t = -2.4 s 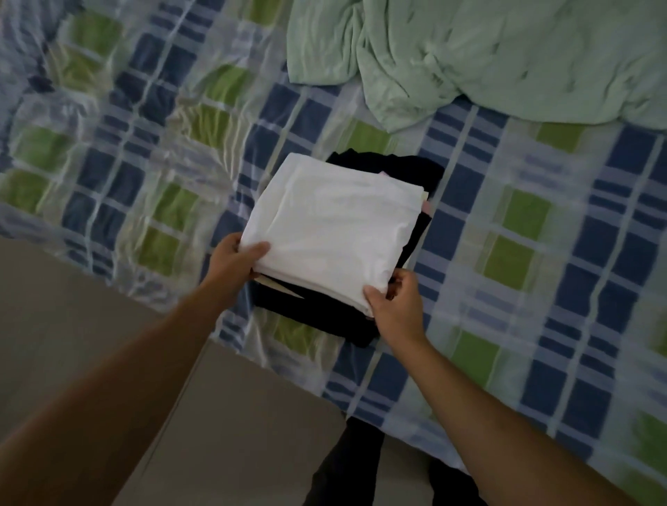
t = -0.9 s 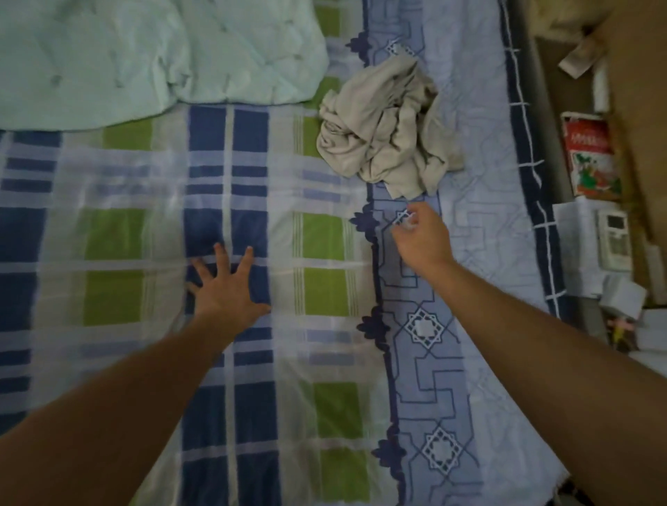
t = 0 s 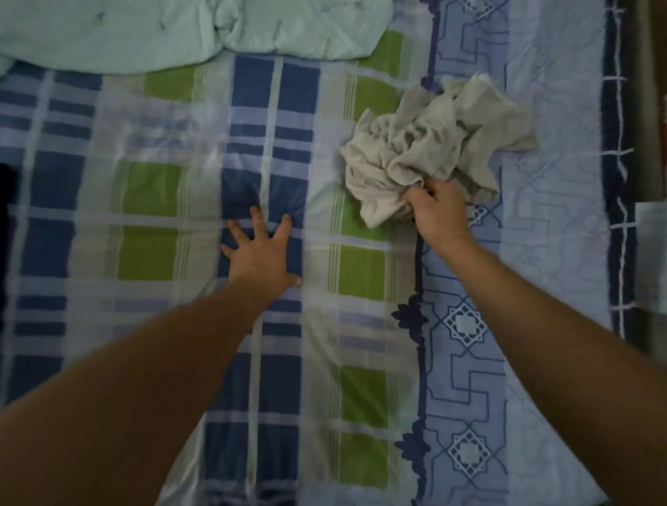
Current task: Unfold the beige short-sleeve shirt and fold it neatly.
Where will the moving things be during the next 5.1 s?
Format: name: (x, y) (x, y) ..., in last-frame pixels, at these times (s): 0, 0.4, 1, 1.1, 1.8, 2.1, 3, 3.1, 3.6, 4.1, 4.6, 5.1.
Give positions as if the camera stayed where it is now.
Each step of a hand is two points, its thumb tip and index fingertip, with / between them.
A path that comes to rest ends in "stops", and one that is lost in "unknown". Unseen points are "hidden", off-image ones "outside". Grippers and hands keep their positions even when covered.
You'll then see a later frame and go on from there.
beige short-sleeve shirt: (429, 146) (380, 288) outside outside hidden hidden hidden hidden hidden hidden hidden hidden
left hand: (302, 278)/(284, 212) (309, 316)/(286, 236) outside outside unknown
right hand: (405, 192)/(405, 206) (387, 348)/(377, 340) outside outside unknown

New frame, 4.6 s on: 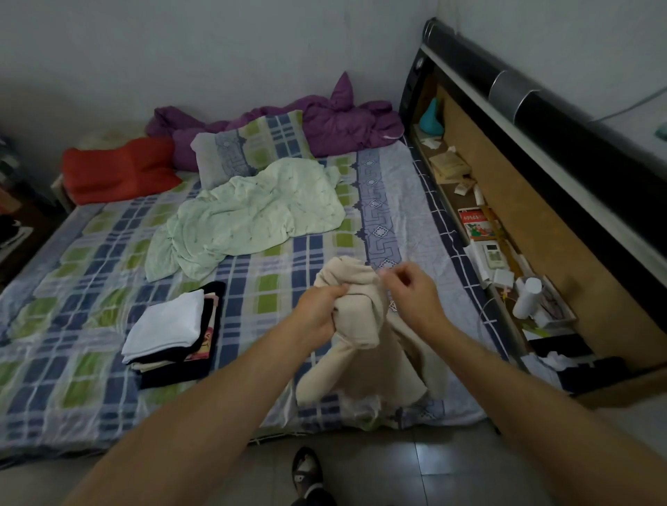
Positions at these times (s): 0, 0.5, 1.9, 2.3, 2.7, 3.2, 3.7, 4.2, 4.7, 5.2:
beige short-sleeve shirt: (365, 339) (356, 326) (345, 344) (317, 427) outside outside (293, 474) (325, 342) (318, 308) (317, 304)
left hand: (350, 291)/(352, 289) (335, 286)/(329, 302) (239, 240)/(239, 260) (189, 302)/(183, 320) (150, 407)/(123, 437) (170, 505)/(160, 463) (180, 371)/(194, 378) (243, 278)/(248, 282) (259, 254)/(246, 265) (276, 248)/(268, 256)
right hand: (380, 272)/(385, 281) (378, 271)/(375, 285) (418, 273)/(431, 286) (449, 371)/(444, 367) (431, 417)/(439, 428) (425, 417)/(432, 439) (399, 390)/(406, 400) (385, 287)/(384, 285) (379, 244)/(381, 249) (370, 248)/(374, 254)

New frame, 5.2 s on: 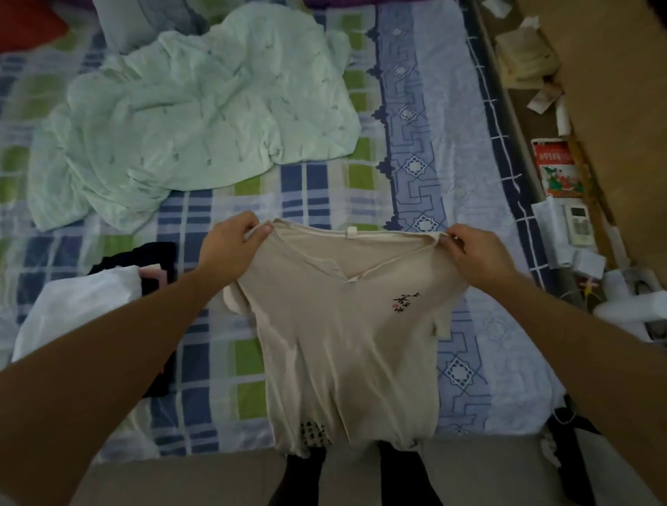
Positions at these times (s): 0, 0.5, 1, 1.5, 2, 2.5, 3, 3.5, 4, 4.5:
beige short-sleeve shirt: (349, 339) (348, 309) (341, 292) (338, 291) (351, 296) (357, 292) (352, 298) (343, 297) stops
left hand: (268, 225)/(253, 238) (280, 199)/(267, 208) (286, 194)/(277, 200) (286, 193)/(281, 187) (399, 212)/(391, 194) (398, 214)/(392, 193) (399, 222)/(392, 203) (438, 286)/(431, 259) (440, 295)/(433, 267) (413, 281)/(408, 272)
right hand: (442, 237)/(445, 246) (403, 196)/(410, 206) (383, 188)/(390, 196) (382, 190)/(397, 199) (418, 208)/(419, 214) (452, 232)/(458, 237) (449, 241)/(448, 245) (449, 247)/(447, 247) (448, 233)/(448, 233) (426, 250)/(422, 248)

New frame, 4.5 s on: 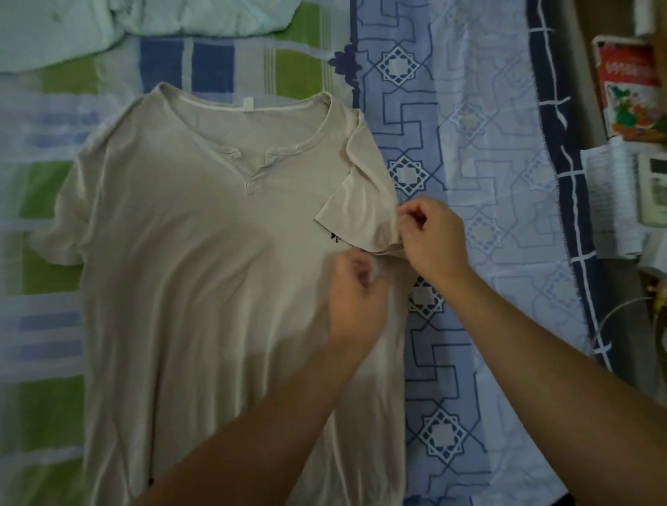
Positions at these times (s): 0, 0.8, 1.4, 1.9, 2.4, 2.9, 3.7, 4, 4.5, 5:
beige short-sleeve shirt: (245, 297) (243, 293) (246, 295) (268, 304) (238, 308) (233, 307) (222, 309) (238, 305) (258, 300) (263, 302)
left hand: (380, 275)/(371, 259) (333, 187)/(329, 198) (324, 198)/(312, 191) (60, 204)/(32, 187) (15, 176)/outside outside/(6, 206) (1, 213)/(3, 198) (96, 232)/(94, 198) (113, 297)/(107, 258) (121, 306)/(106, 258)
right hand: (407, 218)/(400, 214) (398, 136)/(386, 140) (352, 214)/(361, 177) (281, 207)/(290, 188) (136, 185)/(124, 178) (64, 211)/(96, 188) (91, 214)/(101, 198) (103, 133)/(76, 173) (88, 144)/(106, 148) (164, 182)/(172, 166)

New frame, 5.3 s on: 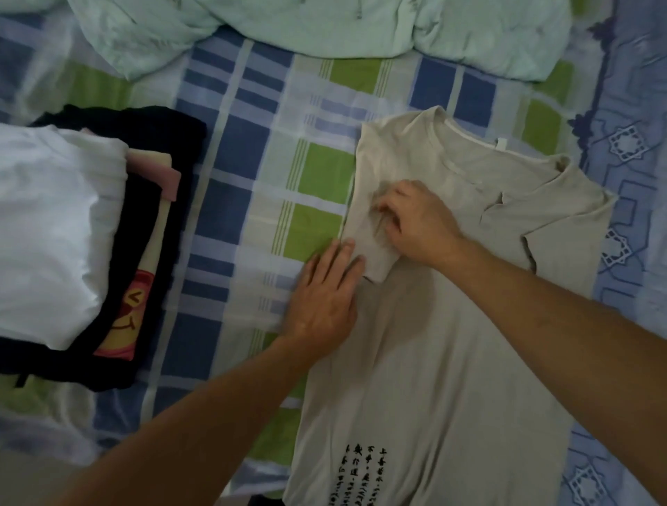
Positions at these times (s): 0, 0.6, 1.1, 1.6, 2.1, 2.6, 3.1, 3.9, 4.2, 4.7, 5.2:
beige short-sleeve shirt: (453, 323) (449, 332) (442, 318) (442, 318) (431, 336) (445, 360) (452, 378) (449, 347) (442, 349) (453, 360) (460, 375)
left hand: (349, 301)/(356, 258) (341, 315)/(336, 265) (331, 432)/(313, 409) (313, 494)/(296, 472) (310, 498)/(291, 486) outside outside outside outside/(296, 480) outside outside
right hand: (393, 217)/(388, 209) (387, 248)/(398, 210) (464, 429)/(477, 391) outside outside outside outside outside outside outside outside

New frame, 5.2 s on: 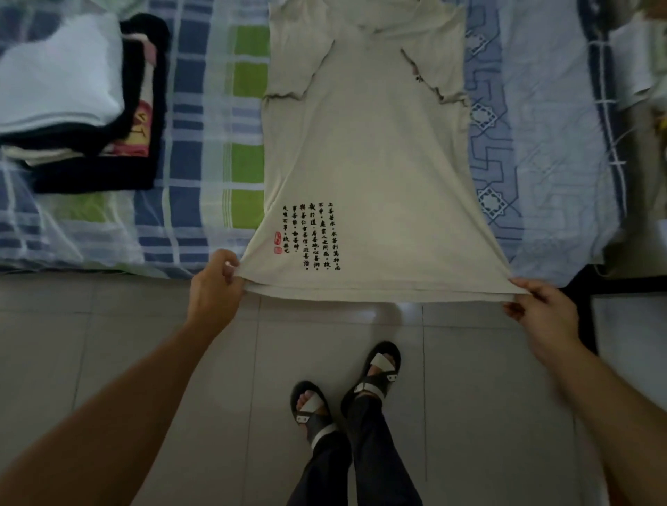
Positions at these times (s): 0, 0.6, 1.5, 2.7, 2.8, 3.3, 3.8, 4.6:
beige short-sleeve shirt: (367, 136) (372, 161) (380, 111) (368, 119) (371, 125) (391, 162) (376, 105) (365, 123)
left hand: (238, 277)/(239, 270) (213, 314)/(224, 304) (219, 141)/(220, 138) (272, 198)/(267, 213) (268, 201)/(263, 218) (251, 242)/(238, 240) (246, 88)/(244, 93) (313, 100)/(312, 80)
right hand: (511, 294)/(510, 285) (529, 323)/(536, 310) (543, 144)/(540, 135) (474, 202)/(473, 205) (481, 211)/(480, 213) (534, 235)/(530, 232) (497, 70)/(494, 71) (423, 101)/(424, 86)

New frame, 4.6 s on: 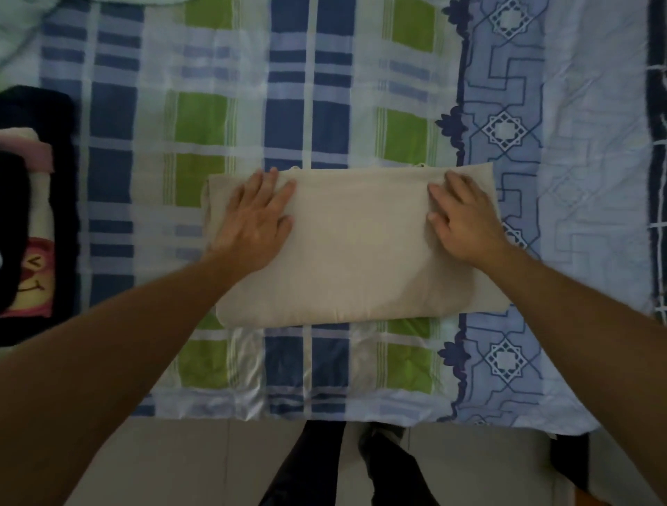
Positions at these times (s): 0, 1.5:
beige short-sleeve shirt: (356, 245) (376, 245)
left hand: (287, 215)/(286, 180) (491, 290)/(474, 252)
right hand: (434, 212)/(436, 185) (466, 161)/(461, 162)

